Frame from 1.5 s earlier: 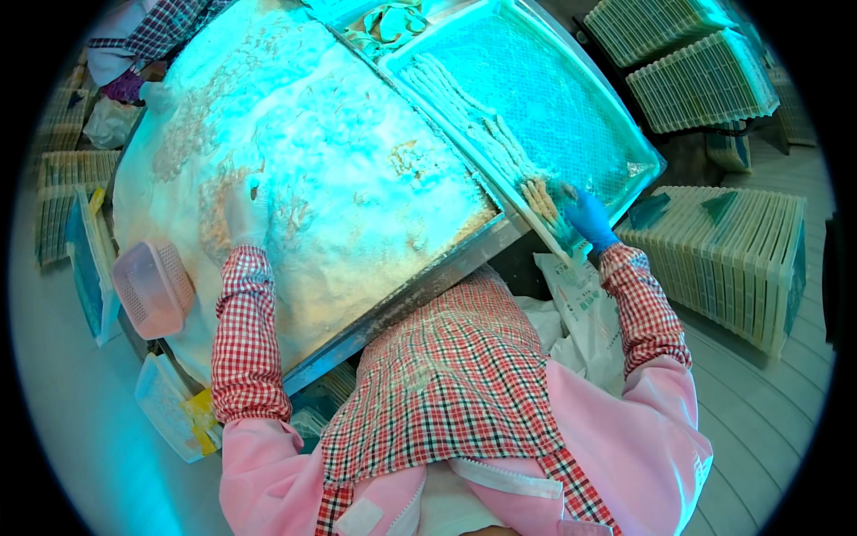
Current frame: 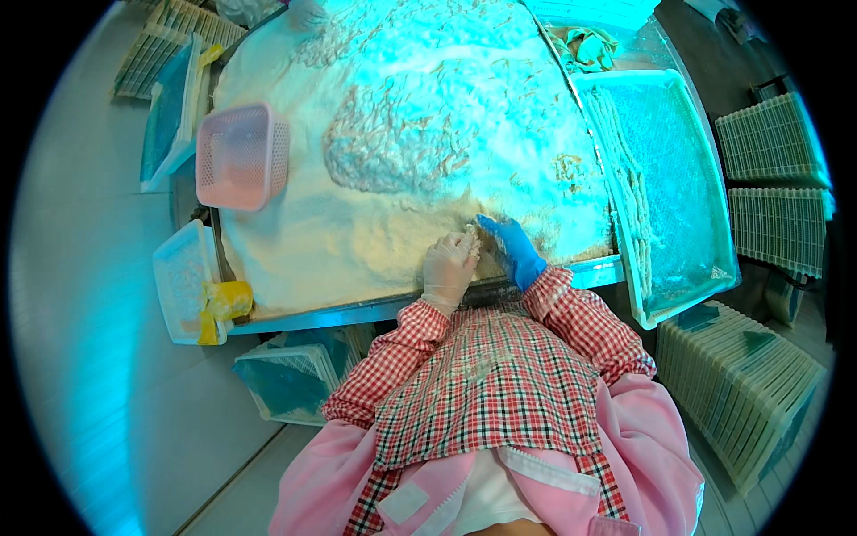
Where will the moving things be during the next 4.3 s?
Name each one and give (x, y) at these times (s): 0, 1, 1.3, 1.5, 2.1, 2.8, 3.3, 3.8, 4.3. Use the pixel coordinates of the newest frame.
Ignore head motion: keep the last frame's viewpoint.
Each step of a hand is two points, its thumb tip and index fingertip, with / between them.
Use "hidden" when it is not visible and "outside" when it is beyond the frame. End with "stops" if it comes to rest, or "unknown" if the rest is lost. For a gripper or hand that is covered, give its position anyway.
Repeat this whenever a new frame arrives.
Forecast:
flour-coated meat strip: (470, 234) (469, 240) (516, 244) (584, 227) (641, 201) hidden hidden hidden hidden
flour-coated meat strip: hidden hidden hidden hidden hidden (416, 240) (394, 235) (375, 244) (417, 224)
left hand: (469, 248)/(466, 232) (471, 235)/(455, 206) (508, 215)/(491, 177) (480, 191)/(463, 159) (437, 173)/(437, 157) (389, 243)/(387, 232) (373, 252)/(373, 240) (370, 259)/(368, 243) (413, 236)/(404, 224)
right hand: (482, 216)/(475, 216) (477, 216)/(461, 218) (521, 218)/(500, 212) (598, 205)/(581, 202) (668, 188)/(654, 186) (599, 155)/(602, 138) (455, 220)/(437, 203) (484, 215)/(463, 202) (467, 246)/(451, 237)

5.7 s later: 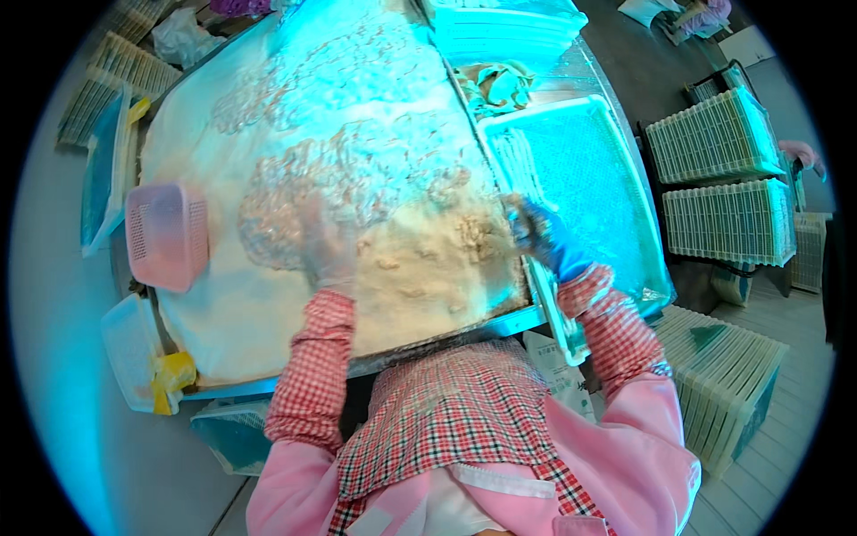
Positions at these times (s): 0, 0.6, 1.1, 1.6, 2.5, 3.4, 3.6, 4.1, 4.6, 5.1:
flour-coated meat strip: (518, 222) (532, 158) (535, 161) (535, 161) hidden hidden hidden hidden hidden hidden
flour-coated meat strip: hidden hidden (429, 138) (376, 285) (372, 312) (584, 264) (576, 247) (569, 240) stops
flour-coated meat strip: hidden hidden hidden hidden hidden hidden (361, 206) (372, 266) (371, 282) (386, 286)
left hand: (352, 213)/(324, 192) (389, 184)/(380, 165) (434, 164)/(431, 155) (359, 296)/(349, 285) (373, 324)/(362, 305) (363, 228)/(362, 209) (365, 216)/(369, 201) (374, 298)/(372, 283) (373, 298)/(360, 281) (383, 297)/(373, 275)
right hand: (519, 198)/(502, 203) (556, 131)/(537, 136) (567, 171)/(552, 177) (503, 222)/(505, 201) (388, 298)/(382, 299) (584, 240)/(573, 237) (596, 227)/(582, 222) (578, 218)/(579, 204) (496, 225)/(496, 208) (411, 287)/(410, 283)

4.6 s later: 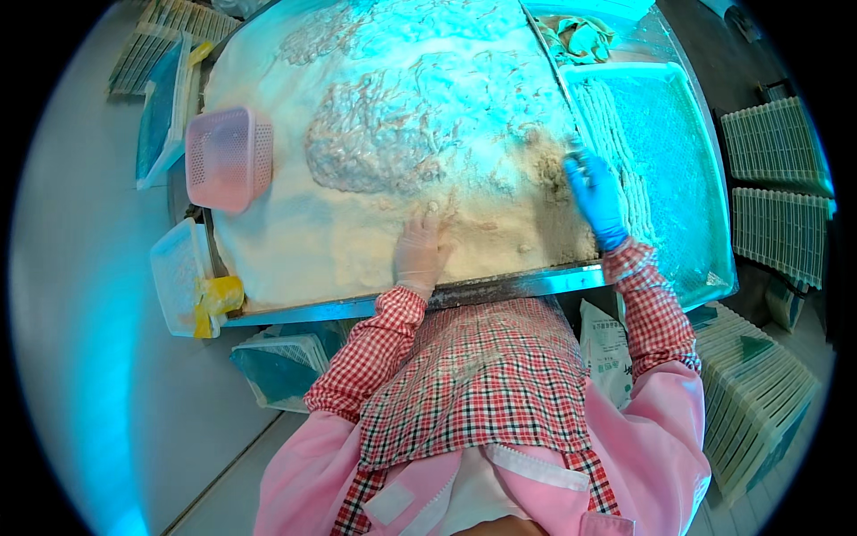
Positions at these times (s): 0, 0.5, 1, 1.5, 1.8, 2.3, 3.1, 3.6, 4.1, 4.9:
flour-coated meat strip: (439, 214) (455, 219) (499, 216) (633, 145) (623, 118) (618, 112) (618, 112) hidden hidden hidden
flour-coated meat strip: hidden hidden hidden hidden (454, 68) (438, 190) (468, 221) (463, 228) (587, 225) (653, 213)
left hand: (440, 230)/(428, 211) (450, 229)/(442, 205) (502, 215)/(496, 183) (460, 89)/(459, 69) (454, 94)/(449, 77) (448, 222)/(441, 200) (467, 235)/(457, 216) (451, 220)/(439, 192) (525, 139)/(505, 105) (503, 110)/(495, 114)
right hand: (572, 167)/(573, 150) (481, 222)/(480, 218) (505, 186)/(478, 182) (634, 124)/(614, 129) (638, 97)/(625, 100) (650, 135)/(638, 132) (496, 219)/(487, 219) (479, 207)/(459, 205) (605, 208)/(587, 200) (679, 212)/(665, 206)

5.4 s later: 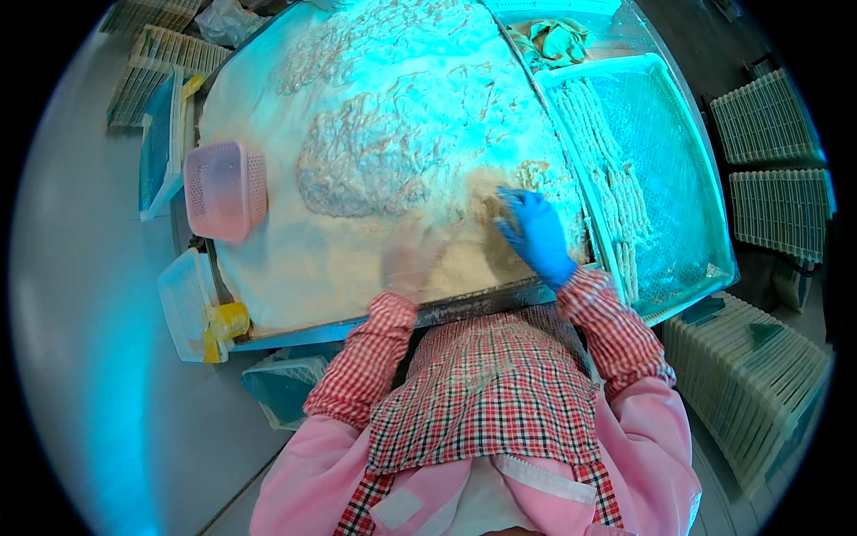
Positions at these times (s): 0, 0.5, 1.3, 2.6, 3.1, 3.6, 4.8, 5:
flour-coated meat strip: (430, 232) (451, 243) (522, 249) (645, 197) (642, 201) (642, 201) hidden hidden
flour-coated meat strip: hidden hidden hidden (456, 198) (434, 239) (417, 276) (630, 225) (665, 204)
left hand: (435, 239)/(426, 228) (443, 254)/(437, 230) (523, 206)/(513, 176) (458, 211)/(445, 200) (424, 252)/(421, 240) (394, 280)/(388, 273) (398, 261)/(374, 247) (402, 243)/(384, 232)
right hand: (502, 224)/(499, 190) (481, 265)/(470, 250) (533, 220)/(511, 211) (663, 181)/(664, 171) (489, 224)/(477, 203) (465, 277)/(450, 264) (628, 197)/(617, 193) (674, 183)/(662, 179)

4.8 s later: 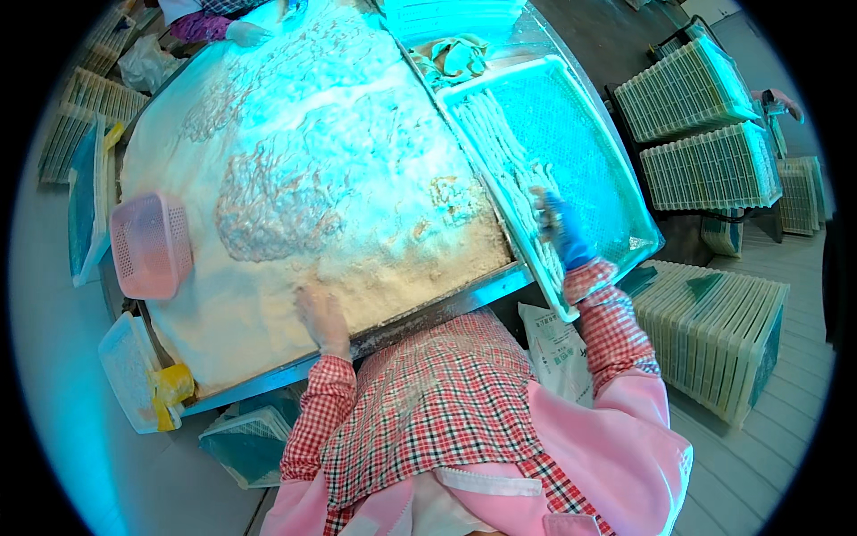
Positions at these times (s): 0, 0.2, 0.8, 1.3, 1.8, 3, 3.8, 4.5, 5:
flour-coated meat strip: (546, 218) (578, 193) (559, 189) (559, 189) (559, 189) hidden hidden hidden hidden
flour-coated meat strip: hidden hidden (337, 254) (316, 286) (302, 293) (383, 288) (572, 266) (568, 274) (558, 267)
flour-coated meat strip: hidden hidden hidden hidden hidden hidden hidden (321, 267) (285, 275)
left hand: (326, 295)/(301, 284) (327, 275)/(308, 268) (342, 271)/(328, 257) (308, 299)/(304, 289) (307, 297)/(303, 288) (386, 279)/(375, 247) (323, 289)/(298, 269) (330, 268)/(323, 257) (305, 279)/(302, 273)
right hand: (541, 194)/(529, 192) (584, 172)/(572, 172) (584, 196)/(576, 194) (442, 233)/(436, 209) (391, 230)/(386, 228) (374, 263)/(354, 255) (572, 244)/(565, 239) (575, 276)/(587, 255) (370, 285)/(360, 259)

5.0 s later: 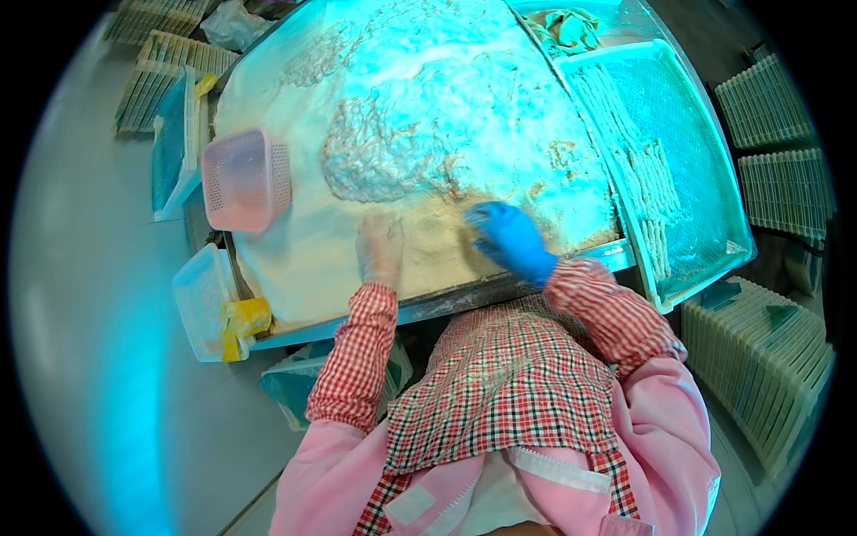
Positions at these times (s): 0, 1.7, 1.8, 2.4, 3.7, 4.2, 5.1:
flour-coated meat strip: (390, 220) (443, 233) (441, 236) (439, 233) (478, 241) (501, 240) (665, 249)
left hand: (409, 227)/(408, 220) (437, 247)/(426, 244) (435, 249)/(425, 247) (428, 247)/(421, 235) (469, 216)/(461, 182) (484, 221)/(467, 183) (401, 145)/(398, 126)
right hand: (478, 240)/(471, 212) (551, 183)/(544, 162) (550, 182)/(541, 161) (535, 187)/(530, 167) (487, 219)/(473, 204) (509, 210)/(483, 204) (677, 232)/(668, 227)

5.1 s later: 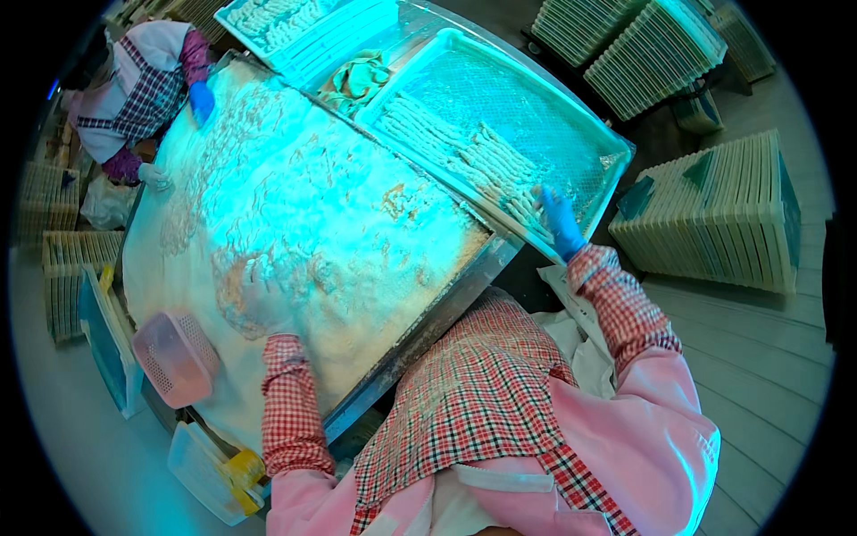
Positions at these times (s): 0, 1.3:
left hand: (270, 272)/(260, 258) (315, 308)/(289, 296)
right hand: (541, 189)/(532, 190) (466, 210)/(460, 194)

